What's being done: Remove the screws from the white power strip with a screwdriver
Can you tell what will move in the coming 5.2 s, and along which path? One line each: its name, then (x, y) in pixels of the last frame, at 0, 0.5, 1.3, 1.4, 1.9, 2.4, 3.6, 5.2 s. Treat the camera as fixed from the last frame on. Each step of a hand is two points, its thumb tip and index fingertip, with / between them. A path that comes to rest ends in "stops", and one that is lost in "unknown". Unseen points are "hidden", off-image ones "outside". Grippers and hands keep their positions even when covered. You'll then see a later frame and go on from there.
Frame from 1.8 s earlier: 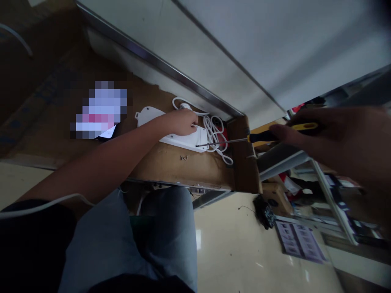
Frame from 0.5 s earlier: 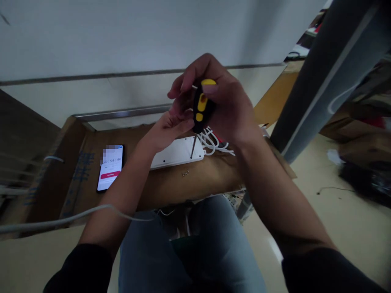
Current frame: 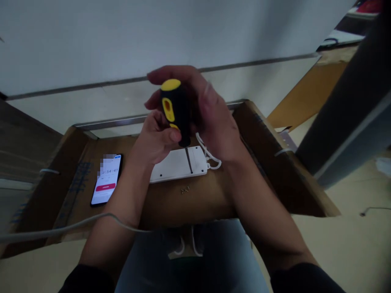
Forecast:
black and yellow screwdriver: (178, 118) (174, 122) (193, 123) (191, 118) (199, 117) (199, 119) (194, 124) hidden
right hand: (176, 98)/(157, 94) (179, 145)/(165, 88) (173, 133)/(187, 108) (173, 138)/(191, 104) (180, 131)/(193, 106) (177, 135)/(188, 107) (203, 107)/(178, 101) unknown

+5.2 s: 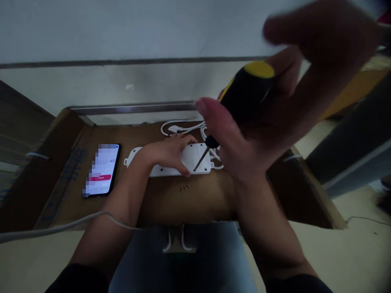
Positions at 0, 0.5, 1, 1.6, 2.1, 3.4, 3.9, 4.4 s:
black and yellow screwdriver: hidden (222, 104) (237, 123) (204, 125) (193, 139) (197, 131) (205, 138) (211, 139)

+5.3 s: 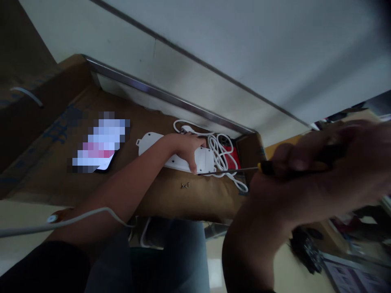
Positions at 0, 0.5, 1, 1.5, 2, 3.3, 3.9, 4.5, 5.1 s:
black and yellow screwdriver: (257, 163) (252, 167) (292, 148) (272, 141) (268, 139) (261, 144) (263, 144) (265, 145) (266, 145)
small metal screw: hidden (188, 182) (209, 157) (208, 149) (206, 147) (203, 148) (198, 148) (196, 146) (201, 136)
left hand: (194, 175)/(207, 149) (199, 162)/(204, 150) (195, 148)/(200, 150) (193, 149)/(200, 149) (194, 148)/(201, 148) (198, 152)/(202, 148) (199, 151)/(201, 148) (201, 146)/(200, 147) (209, 138)/(210, 136)

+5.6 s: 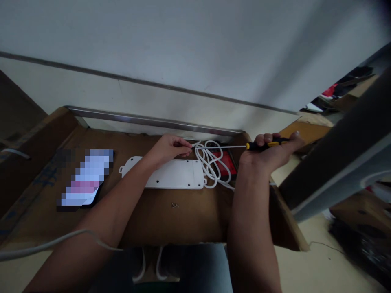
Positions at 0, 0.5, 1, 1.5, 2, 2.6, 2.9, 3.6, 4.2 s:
black and yellow screwdriver: (252, 146) (254, 146) (257, 148) (253, 147) (248, 148) (244, 147) (242, 145) (211, 118) (210, 123)
small metal screw: (193, 148) (193, 148) (195, 147) (193, 151) (194, 159) (189, 161) (189, 161) (182, 162) (179, 163)
left hand: (192, 150)/(192, 148) (192, 149)/(192, 147) (193, 148)/(194, 146) (189, 148)/(192, 145) (187, 136)/(186, 142) (188, 139)/(192, 145) (191, 151)/(197, 154) stops
right hand: (298, 135)/(285, 139) (299, 136)/(289, 139) (300, 139)/(287, 142) (298, 135)/(290, 138) (290, 129)/(282, 134) (289, 127)/(279, 132) (292, 120)/(279, 128) (204, 88)/(227, 87) (222, 94)/(226, 86)

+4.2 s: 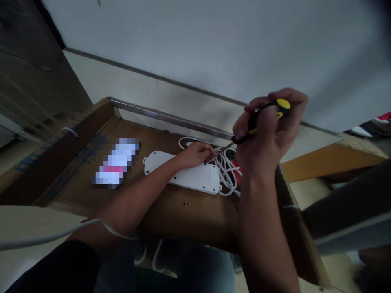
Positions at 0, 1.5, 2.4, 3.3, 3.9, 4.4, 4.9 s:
black and yellow screwdriver: (246, 131) (265, 131) (259, 126) (268, 124) (270, 130) (269, 131) (265, 132)
small metal screw: (205, 164) (237, 167) (235, 167) (235, 166) (237, 166) (233, 167) (231, 167)
left hand: (208, 154)/(214, 159) (208, 154)/(213, 158) (228, 150)/(218, 151) (206, 167)/(207, 153) (200, 169)/(202, 161) stops
right hand: (267, 105)/(272, 97) (272, 110)/(278, 100) (274, 109)/(260, 93) (255, 117)/(268, 93) (276, 111)/(288, 96) (304, 102)/(284, 89) (297, 105)/(266, 98)

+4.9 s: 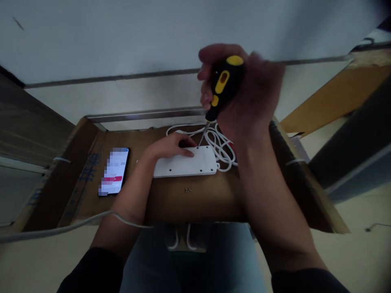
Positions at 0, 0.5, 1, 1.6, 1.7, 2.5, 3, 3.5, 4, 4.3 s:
black and yellow screwdriver: (218, 98) (209, 96) (217, 103) (213, 107) (216, 101) (198, 107) (213, 106) (195, 111) (215, 104) (198, 117)
left hand: (194, 155)/(196, 148) (193, 155)/(196, 148) (196, 156)/(197, 149) (197, 156)/(199, 149) (197, 157)/(199, 149) (197, 158)/(200, 149) (198, 157)/(202, 148) stops
right hand: (229, 54)/(204, 60) (216, 63)/(202, 60) (232, 52)/(217, 59) (212, 63)/(231, 67) (214, 73)/(223, 63) (195, 35)/(185, 58) (240, 60)/(200, 41) (190, 55)/(192, 74) (247, 63)/(236, 58) (218, 74)/(214, 92)

